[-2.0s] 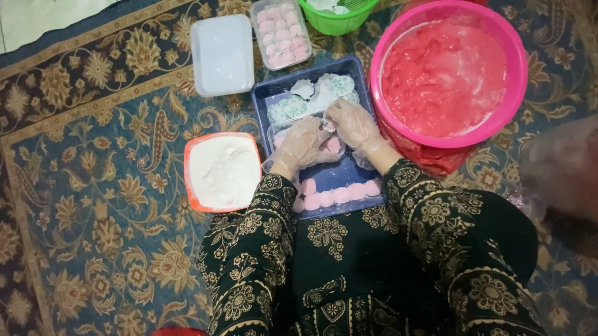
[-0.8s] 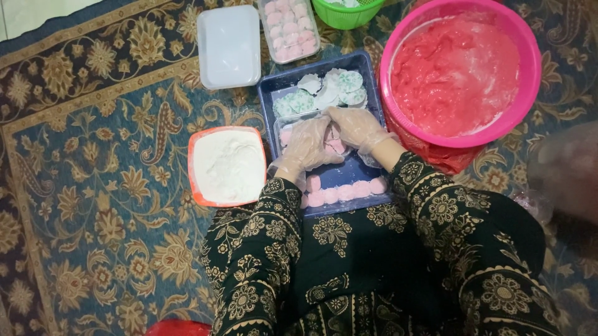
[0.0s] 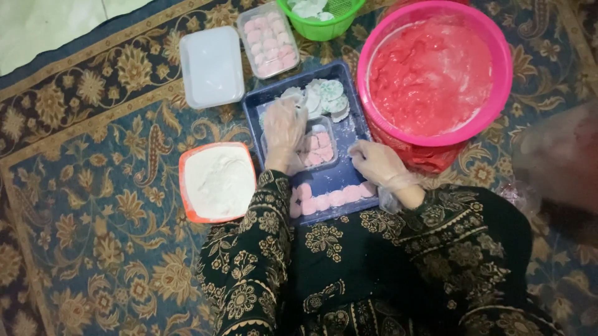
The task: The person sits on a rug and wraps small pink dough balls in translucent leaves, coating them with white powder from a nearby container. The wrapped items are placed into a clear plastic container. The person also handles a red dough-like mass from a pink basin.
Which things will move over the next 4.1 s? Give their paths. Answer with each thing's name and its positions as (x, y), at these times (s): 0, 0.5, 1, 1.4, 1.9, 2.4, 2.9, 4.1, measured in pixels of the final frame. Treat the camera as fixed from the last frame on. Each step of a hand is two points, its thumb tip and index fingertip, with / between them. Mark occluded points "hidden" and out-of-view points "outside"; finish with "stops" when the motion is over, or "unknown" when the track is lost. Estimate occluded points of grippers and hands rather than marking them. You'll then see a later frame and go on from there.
pink dough ball: (304, 191) (304, 191) (304, 191) (304, 191) (304, 191) (304, 191) (315, 203) (324, 194)
white paper liner: hidden hidden (310, 116) (318, 165) (331, 181) (329, 183) (312, 168) (329, 172)
left hand: (306, 108)/(296, 104) (301, 96)/(300, 103) (309, 116)/(300, 121) (316, 165)/(311, 166) (324, 177)/(317, 172) (332, 195)/(333, 179) (313, 170)/(307, 160) (341, 172)/(341, 167)
right hand: (354, 157)/(349, 152) (320, 197)/(311, 188) (306, 194)/(302, 179) (333, 171)/(333, 169) (334, 177)/(335, 170) (333, 179)/(336, 172) (322, 206)/(324, 199) (329, 186)/(330, 177)

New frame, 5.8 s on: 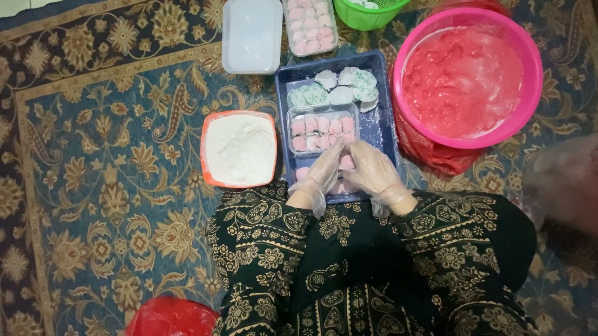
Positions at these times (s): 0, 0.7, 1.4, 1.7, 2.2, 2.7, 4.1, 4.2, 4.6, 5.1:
pink dough ball: (347, 162) (355, 153) (327, 122) (307, 114) (297, 118) (291, 121) hidden hidden hidden hidden
white paper liner: (343, 166) (352, 157) (324, 119) (305, 112) hidden hidden hidden hidden hidden hidden
white paper liner: hidden hidden hidden hidden hidden hidden hidden hidden (326, 90) (358, 160)
left hand: (340, 159)/(344, 142) (312, 123)/(302, 128) (312, 136)/(304, 133) (315, 148)/(304, 134) (310, 140)/(306, 138) (318, 156)/(304, 144) (310, 90)/(309, 95) (309, 89)/(309, 94) (329, 88)/(326, 94) (358, 147)/(351, 168)
right hand: (339, 174)/(343, 155) (349, 162)/(351, 145) (323, 128)/(322, 116) (309, 119)/(307, 110) (301, 121)/(298, 118) (299, 127)/(300, 121) (368, 158)/(365, 152) (368, 157)/(365, 152) (370, 150)/(365, 142) (363, 155)/(364, 146)

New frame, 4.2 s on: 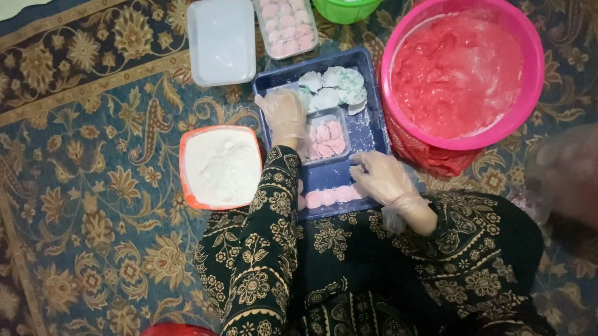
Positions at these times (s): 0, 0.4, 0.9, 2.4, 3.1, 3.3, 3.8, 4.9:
white paper liner: hidden (303, 101) (343, 173) hidden hidden hidden hidden hidden
white fluted paper liner: hidden hidden hidden (306, 101) (322, 115) (339, 140) (330, 158) (317, 159)
bunch of green-patterned paper liners: hidden hidden hidden hidden (326, 107) (350, 135) (342, 157) (338, 104)
left hand: (288, 96)/(288, 102) (307, 99)/(305, 103) (342, 160)/(337, 180) (290, 101)/(288, 107) (329, 132)/(325, 132) (355, 152)/(350, 133) (341, 165)/(333, 151) (308, 158)/(306, 156)
right hand: (354, 169)/(351, 161) (355, 161)/(350, 152) (347, 169)/(348, 158) (350, 95)/(353, 93) (333, 125)/(333, 115) (347, 140)/(351, 130) (341, 160)/(341, 148) (346, 100)/(345, 93)

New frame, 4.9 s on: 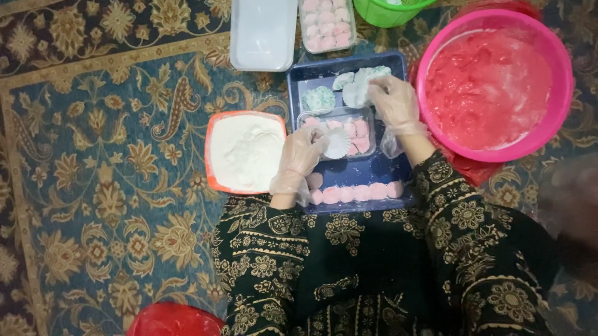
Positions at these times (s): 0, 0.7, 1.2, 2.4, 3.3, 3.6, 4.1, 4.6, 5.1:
white fluted paper liner: (335, 144) (317, 127) (317, 127) (334, 138) (351, 155) (349, 154) (348, 164) (351, 171) (349, 174)
bunch of green-patterned paper liners: (363, 91) (349, 100) stops
pink dough ball: (315, 180) (315, 180) (313, 178) (379, 160) (356, 159) (363, 157) (348, 154) (351, 159) (350, 166)
left hand: (327, 141)/(324, 140) (314, 131)/(317, 115) (324, 126)/(317, 114) (335, 135)/(329, 126) (348, 138)/(351, 139) (347, 142)/(347, 138) (336, 141)/(344, 140) (344, 135)/(358, 144) (344, 138)/(359, 144)
right hand: (371, 88)/(370, 83) (327, 176)/(332, 172) (307, 191)/(309, 180) (380, 164)/(380, 156) (359, 163)/(358, 156) (367, 162)/(367, 151) (360, 162)/(355, 157) (353, 189)/(355, 145) (347, 180)/(352, 156)

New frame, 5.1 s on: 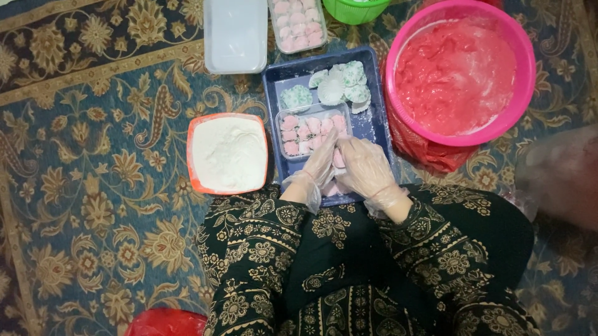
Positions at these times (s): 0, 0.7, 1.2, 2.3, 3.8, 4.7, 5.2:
white fluted paper liner: (338, 165) (335, 163) (337, 151) (346, 145) hidden hidden hidden
pink dough ball: (338, 157) (334, 157) (342, 150) (341, 143) (299, 115) (300, 115) hidden
left hand: (331, 130)/(347, 136) (326, 126)/(346, 136) (313, 121)/(321, 123) (302, 121)/(298, 123) (312, 140)/(307, 131) (284, 128)/(281, 133) (286, 118)/(282, 130)
right hand: (336, 171)/(339, 147) (329, 160)/(330, 149) (335, 152)/(336, 140) (337, 150)/(342, 135) (304, 118)/(302, 115) (312, 112)/(321, 114) (293, 119)/(308, 118)

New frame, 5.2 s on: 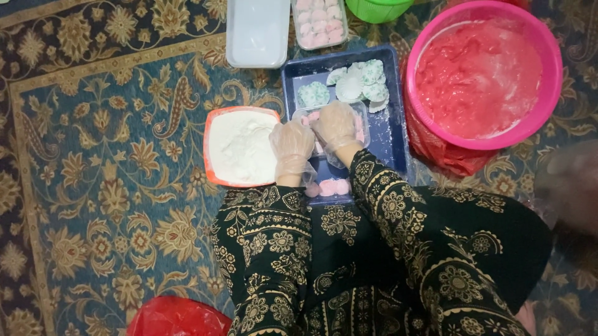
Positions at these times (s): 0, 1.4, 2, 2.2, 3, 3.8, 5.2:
white paper liner: hidden hidden (313, 158) (302, 161) (302, 159) (323, 163) (337, 189)
pink dough ball: (313, 189) (313, 189) (313, 189) (313, 189) (318, 196) (355, 183) (335, 175)
left hand: (307, 118)/(302, 131) (335, 83)/(333, 92) (307, 154)/(303, 145) (303, 158)/(299, 155) (303, 152)/(303, 144) (318, 151)/(322, 144) (324, 157)/(345, 162)
right hand: (313, 120)/(327, 120) (363, 172)/(364, 163) (330, 205)/(323, 193) (317, 206)/(314, 202) (317, 207)/(317, 193) (346, 191)/(347, 183) (357, 192)/(359, 174)

